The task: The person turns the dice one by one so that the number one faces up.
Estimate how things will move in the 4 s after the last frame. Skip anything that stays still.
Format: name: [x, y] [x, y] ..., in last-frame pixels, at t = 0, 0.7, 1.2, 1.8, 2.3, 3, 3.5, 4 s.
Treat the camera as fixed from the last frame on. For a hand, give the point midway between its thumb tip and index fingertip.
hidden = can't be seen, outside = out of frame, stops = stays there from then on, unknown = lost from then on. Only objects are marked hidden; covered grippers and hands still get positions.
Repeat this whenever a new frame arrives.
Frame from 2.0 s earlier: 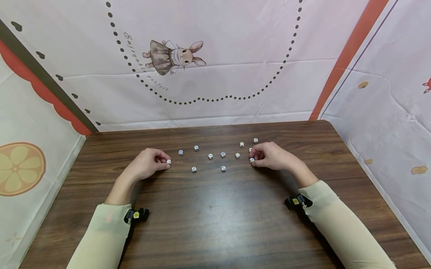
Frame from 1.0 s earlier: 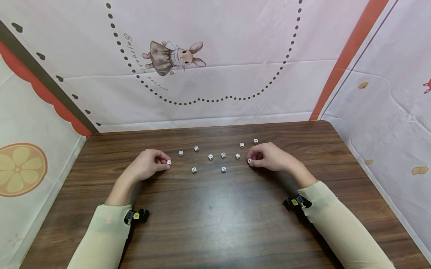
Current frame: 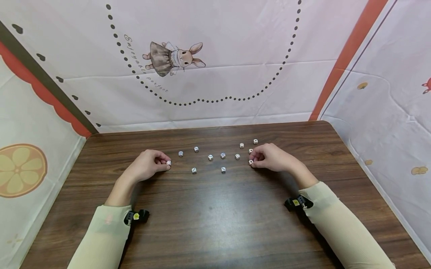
right hand: [249, 164] [248, 155] [240, 144] [237, 147] [231, 146] stops

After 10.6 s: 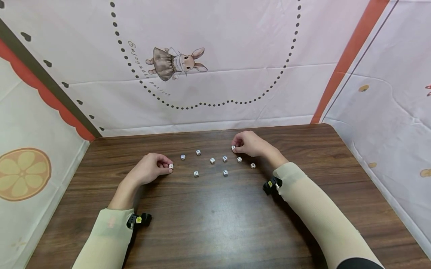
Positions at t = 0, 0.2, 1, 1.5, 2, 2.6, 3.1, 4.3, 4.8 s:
right hand: [231, 150] [232, 150] [229, 151] [229, 149] [231, 149] [232, 148] [237, 151] [235, 162] [234, 161]

